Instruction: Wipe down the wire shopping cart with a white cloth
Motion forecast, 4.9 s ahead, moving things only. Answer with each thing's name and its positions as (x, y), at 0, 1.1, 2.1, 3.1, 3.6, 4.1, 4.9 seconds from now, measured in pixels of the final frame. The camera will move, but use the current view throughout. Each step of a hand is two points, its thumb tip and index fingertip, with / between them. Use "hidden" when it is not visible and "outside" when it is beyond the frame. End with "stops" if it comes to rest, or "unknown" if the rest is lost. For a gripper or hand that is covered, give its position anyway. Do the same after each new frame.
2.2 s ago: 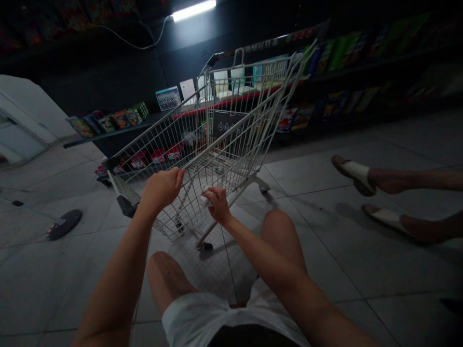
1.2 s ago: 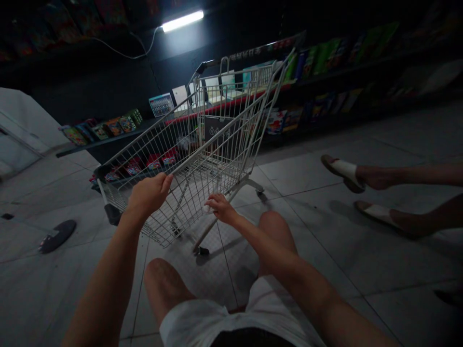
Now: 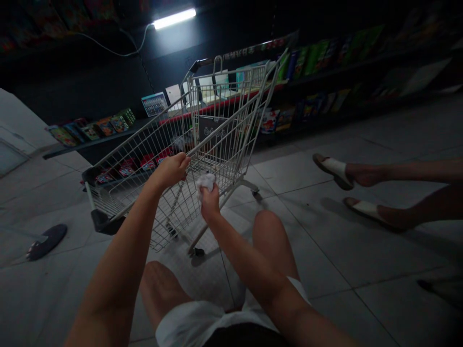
wire shopping cart: (188, 159) (178, 169) (166, 173) (166, 173) (166, 169) (160, 171) (148, 184)
white cloth: (206, 182) (219, 141) (209, 133) (242, 157) hidden hidden (281, 46)
left hand: (189, 159)/(187, 168) (162, 177)/(157, 186) (158, 181)/(152, 191) (178, 166)/(171, 169) (195, 154)/(188, 158) (191, 158)/(183, 164) (180, 167)/(173, 172)
right hand: (203, 181)/(205, 173) (220, 147)/(223, 131) (213, 140)/(207, 125) (240, 164)/(243, 151) unknown

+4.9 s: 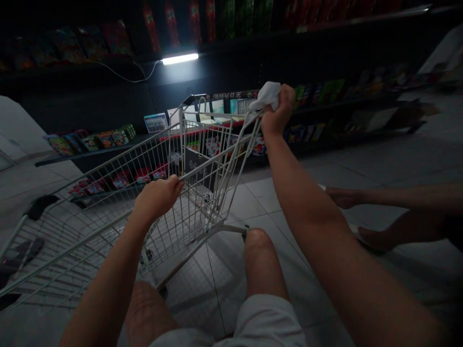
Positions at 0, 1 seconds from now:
white cloth: (267, 96) (305, 121)
right hand: (271, 100)/(274, 88) (297, 135)/(303, 115)

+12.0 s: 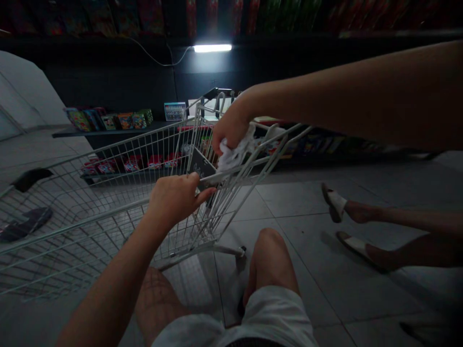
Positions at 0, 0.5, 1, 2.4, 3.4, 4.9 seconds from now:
wire shopping cart: (148, 198) (150, 197) (150, 194) (164, 186) (203, 181) (188, 178)
white cloth: (231, 154) (207, 175) hidden (270, 135) (368, 110) (197, 72)
left hand: (213, 190)/(191, 188) (211, 189)/(188, 189) (198, 187)/(177, 192) (226, 177)/(205, 177) (345, 96)/(288, 104) (70, 157)/(105, 148)
right hand: (216, 125)/(229, 141) (207, 142)/(224, 153) unknown

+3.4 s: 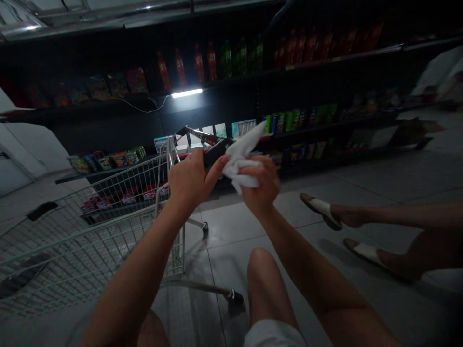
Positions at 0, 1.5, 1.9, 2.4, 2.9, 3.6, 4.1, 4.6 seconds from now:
wire shopping cart: (130, 227) (116, 227) (108, 214) hidden hidden (135, 206) (133, 212) (140, 207)
white cloth: (243, 159) (84, 183) (162, 140) (122, 157) (191, 131) (164, 163) (99, 170) (172, 148)
left hand: (222, 153)/(204, 154) (16, 237)/(50, 220) outside/(7, 247) unknown
right hand: (234, 173)/(233, 172) (90, 190)/(91, 183) (160, 139)/(166, 144) (121, 157)/(130, 160) (188, 134)/(191, 133) (163, 169)/(159, 160) (117, 198)/(99, 194) (167, 166)/(160, 159)

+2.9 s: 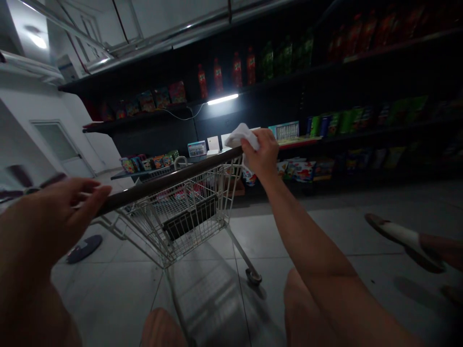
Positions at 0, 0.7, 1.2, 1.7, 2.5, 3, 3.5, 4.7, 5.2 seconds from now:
white cloth: (241, 138) (208, 168) (155, 171) (216, 153) (175, 204) (173, 226) (196, 212) (223, 182) (227, 165)
right hand: (238, 141)/(240, 140) (207, 173)/(204, 164) (166, 196)/(154, 192) (210, 170)/(204, 163) (172, 221)/(165, 217) (176, 231)/(170, 231) (201, 216)/(192, 212) (219, 194)/(215, 182) (231, 171)/(228, 156)

